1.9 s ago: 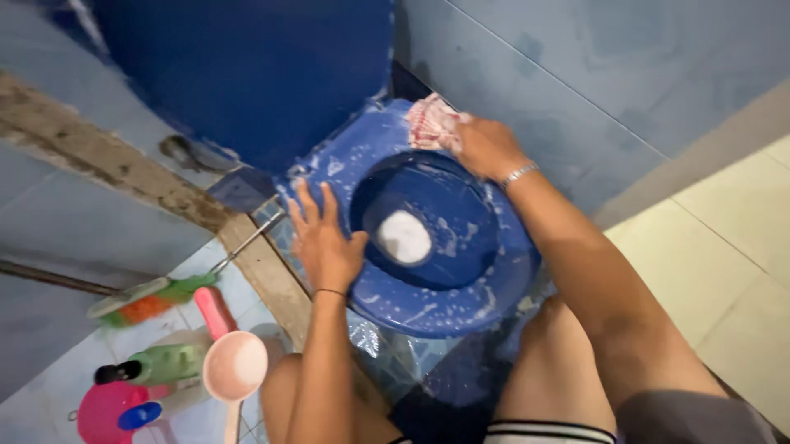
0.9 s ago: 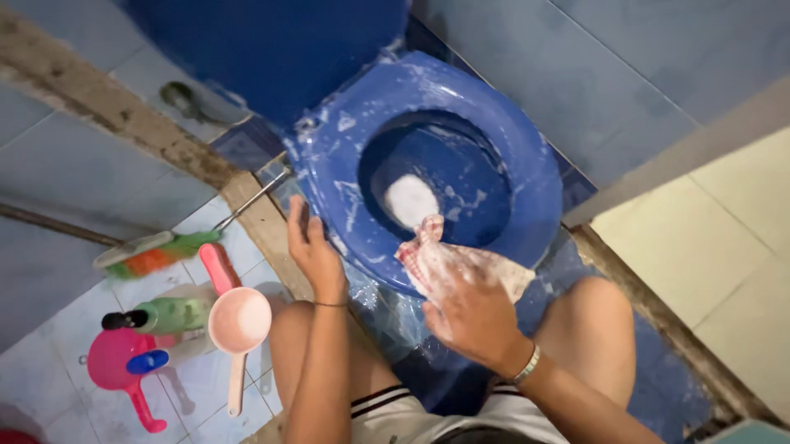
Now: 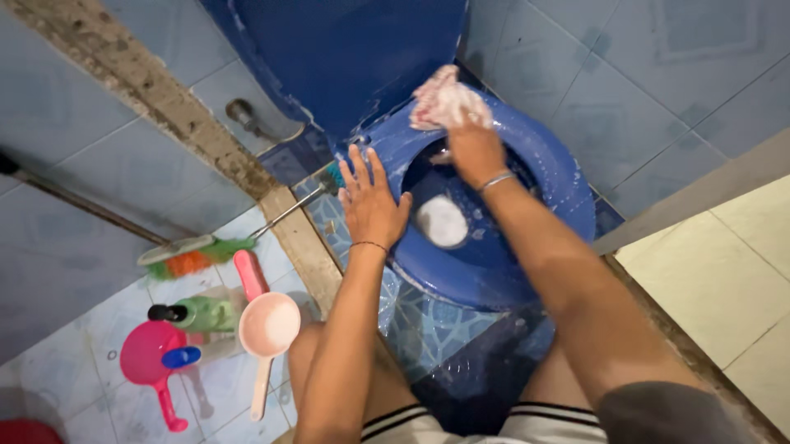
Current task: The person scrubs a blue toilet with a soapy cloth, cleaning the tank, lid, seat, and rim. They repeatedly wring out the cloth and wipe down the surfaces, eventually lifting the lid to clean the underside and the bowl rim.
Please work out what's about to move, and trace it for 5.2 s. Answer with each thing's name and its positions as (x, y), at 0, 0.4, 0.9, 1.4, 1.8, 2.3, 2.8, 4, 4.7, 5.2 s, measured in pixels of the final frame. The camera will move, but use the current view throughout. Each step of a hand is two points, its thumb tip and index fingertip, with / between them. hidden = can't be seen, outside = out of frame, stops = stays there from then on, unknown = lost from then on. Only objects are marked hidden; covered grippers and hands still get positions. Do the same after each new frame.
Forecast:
red and white checked cloth: (447, 104) (509, 124) (459, 114) (555, 189) (521, 142) (564, 222) (565, 238) (572, 225) (532, 204) (485, 133)
blue toilet seat: (475, 201) (475, 201) (475, 201) (475, 201) (475, 201) (475, 201) (475, 201) (520, 133) (375, 38) outside
left hand: (406, 196)/(368, 151) (403, 191)/(384, 136) (399, 193)/(394, 129) (398, 186)/(397, 123) (402, 191)/(398, 124) (399, 191)/(395, 125) (409, 221)/(410, 192) (405, 201)/(420, 166) (313, 112)/(260, 99) (299, 104)/(244, 88)
right hand: (442, 154)/(444, 113) (505, 155)/(503, 120) (470, 145)/(460, 107) (548, 205)/(579, 160) (511, 125)/(525, 103) (571, 232)/(562, 200) (582, 232)/(583, 209) (593, 207)/(572, 199) (527, 214)/(525, 167) (492, 167)/(481, 110)

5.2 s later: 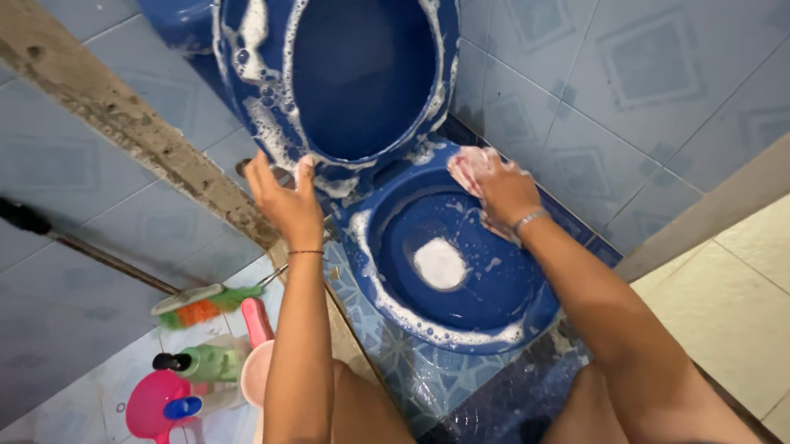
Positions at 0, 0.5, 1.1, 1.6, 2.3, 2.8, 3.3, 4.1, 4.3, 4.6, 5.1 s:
red and white checked cloth: (479, 179) (450, 158) (400, 187) (421, 175) (464, 170) (527, 252) (502, 209) (527, 282) (503, 320) (404, 332) (342, 244)
blue toilet seat: (346, 76) (327, 89) (333, 149) stops
left hand: (308, 161)/(262, 150) (296, 153)/(237, 137) (318, 231)/(301, 217) (380, 247)/(365, 208) (370, 241)/(369, 212) (361, 240)/(358, 211) (363, 240)/(355, 209) (362, 250)/(343, 226) (360, 276)/(341, 248) (338, 293)/(335, 272) (354, 295)/(358, 281)
right hand: (488, 210)/(473, 159) (459, 202)/(444, 139) (399, 234)/(393, 217) (423, 200)/(408, 178) (457, 191)/(459, 152) (517, 264)/(542, 215) (494, 213)/(502, 189) (524, 301)/(520, 269) (494, 331)/(484, 312) (403, 368)/(390, 318) (333, 280)/(330, 242)

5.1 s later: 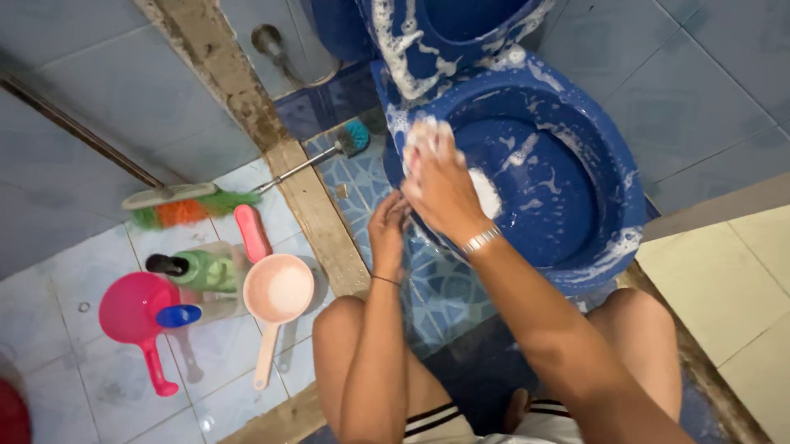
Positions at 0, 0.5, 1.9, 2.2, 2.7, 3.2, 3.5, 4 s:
red and white checked cloth: (428, 144) (450, 208) (645, 144) (616, 121) (466, 108) (542, 82) (512, 96) (454, 152)
left hand: (397, 207)/(399, 193) (395, 208)/(398, 195) (447, 170)/(460, 117) (442, 158)/(450, 112) (440, 154)/(443, 113) (442, 150)/(429, 106) (446, 148)/(424, 105) (444, 151)/(432, 112)
right hand: (409, 184)/(413, 140) (435, 234)/(435, 209) (625, 175)/(640, 139) (607, 144)/(635, 86) (455, 125)/(464, 88) (541, 102)/(553, 64) (496, 117)/(511, 81) (443, 169)/(437, 170)

